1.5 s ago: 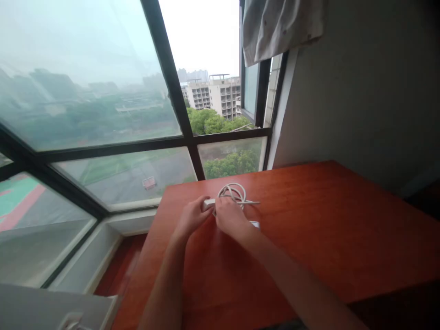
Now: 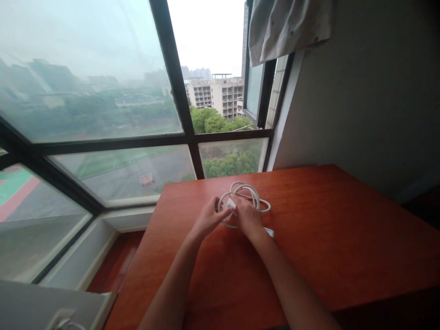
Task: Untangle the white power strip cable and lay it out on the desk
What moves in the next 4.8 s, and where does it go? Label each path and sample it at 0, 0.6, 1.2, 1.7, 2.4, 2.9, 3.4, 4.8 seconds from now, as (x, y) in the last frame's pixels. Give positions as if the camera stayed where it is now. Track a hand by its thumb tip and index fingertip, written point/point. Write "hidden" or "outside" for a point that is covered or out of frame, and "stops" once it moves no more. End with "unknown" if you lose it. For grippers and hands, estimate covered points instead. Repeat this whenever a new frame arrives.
white power strip with cable: (241, 200) (238, 202) (237, 202) (238, 202) (237, 208) stops
left hand: (233, 209)/(223, 208) (226, 209)/(220, 207) (220, 212)/(217, 212) (223, 202)/(225, 203) (227, 203)/(227, 205) (226, 202)/(227, 203) (221, 199)/(218, 193) (223, 207)/(222, 192)
right hand: (232, 209)/(231, 195) (234, 209)/(234, 205) (235, 208)/(237, 203) (233, 211)/(232, 207) (259, 202)/(257, 205) (257, 221)/(254, 221) (252, 233)/(253, 220) (242, 246)/(247, 220)

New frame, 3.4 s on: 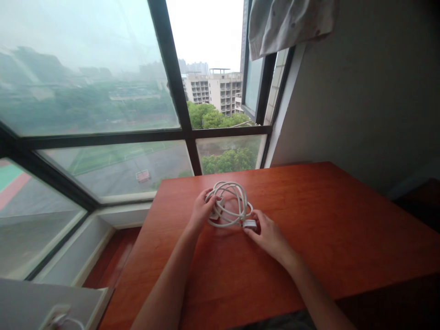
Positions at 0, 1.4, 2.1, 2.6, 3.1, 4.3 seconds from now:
left hand: (218, 195)/(215, 189) (220, 203)/(219, 189) (219, 203)/(222, 191) (221, 205)/(223, 190) (222, 208)/(224, 189) (216, 201)/(215, 191)
right hand: (248, 229)/(249, 216) (238, 241)/(244, 216) (237, 227)/(233, 213) (234, 230)/(228, 210) (220, 216)/(220, 211) (301, 188)/(294, 188)

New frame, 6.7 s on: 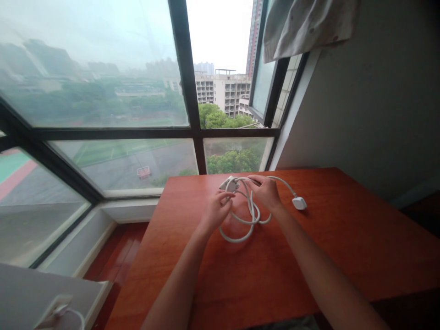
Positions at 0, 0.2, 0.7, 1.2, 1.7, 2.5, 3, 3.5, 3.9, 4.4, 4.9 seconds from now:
left hand: (231, 201)/(236, 197) (229, 198)/(232, 191) (215, 201)/(218, 191) (205, 196)/(209, 192) (207, 193)/(209, 189) (214, 192)/(215, 188) (215, 192)/(217, 187) (218, 198)/(217, 189) (219, 198)/(217, 190) (218, 196)/(217, 190) (219, 196)/(218, 195)
right hand: (246, 180)/(244, 180) (245, 185)/(243, 183) (271, 178)/(268, 175) (294, 205)/(290, 201) (281, 211)/(282, 212) (277, 186)/(274, 186) (223, 212)/(223, 202) (239, 203)/(236, 200) (244, 209)/(241, 205) (244, 213)/(243, 212) (247, 210)/(243, 205)

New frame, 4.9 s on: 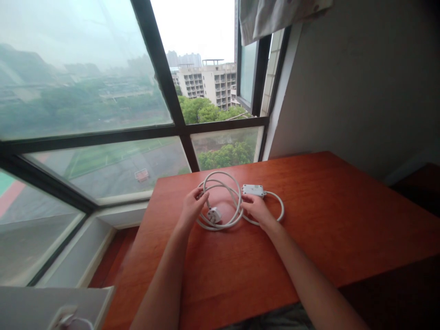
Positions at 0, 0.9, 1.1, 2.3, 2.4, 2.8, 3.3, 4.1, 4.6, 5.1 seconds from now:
white power strip with cable: (232, 200) (231, 202) (230, 202) (229, 206) (229, 206) (228, 205) (228, 204) (218, 205) (218, 208) (215, 206)
left hand: (210, 193)/(210, 192) (199, 186)/(201, 183) (195, 186)/(196, 183) (193, 200)/(192, 198) (193, 196)/(192, 193) (235, 202)/(235, 195) (238, 203)/(238, 198) (198, 186)/(196, 185) (197, 190)/(198, 190) (229, 219)/(234, 218)

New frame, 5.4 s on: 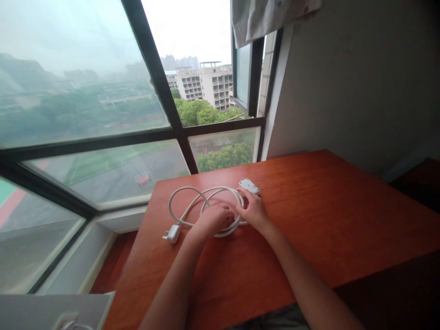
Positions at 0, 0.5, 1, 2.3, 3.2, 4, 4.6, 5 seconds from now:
white power strip with cable: (214, 207) (216, 204) (216, 203) (228, 199) (222, 207) (216, 213) (210, 218) (214, 221)
left hand: (227, 220)/(228, 224) (209, 203)/(210, 204) (184, 186)/(186, 196) (203, 193)/(211, 199) (200, 190)/(204, 193) (212, 200)/(209, 206) (185, 219)/(186, 218) (199, 231)/(198, 219)
right hand: (240, 205)/(236, 190) (246, 199)/(244, 186) (249, 200)/(246, 190) (238, 202)/(240, 195) (246, 194)/(242, 198) (237, 200)/(234, 195) (232, 213)/(226, 200) (239, 221)/(228, 213)

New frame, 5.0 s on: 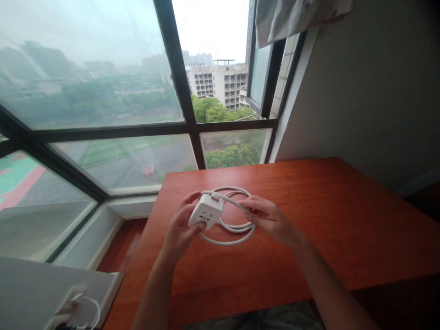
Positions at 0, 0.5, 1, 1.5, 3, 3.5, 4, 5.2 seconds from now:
white power strip with cable: (221, 214) (224, 212) (217, 215) (216, 218) (226, 214) (234, 212) (238, 213) (239, 212)
left hand: (207, 223)/(206, 211) (199, 220)/(198, 210) (172, 213)/(186, 207) (166, 217)/(179, 213) (188, 216)/(188, 212) (191, 201)/(190, 203) (195, 193)/(190, 202) (242, 208)/(241, 211)
right hand: (246, 217)/(236, 208) (256, 196)/(254, 194) (258, 205)/(259, 203) (261, 197)/(261, 200) (252, 188)/(254, 191) (281, 191)/(279, 194) (283, 198)/(279, 194) (297, 192)/(293, 186)

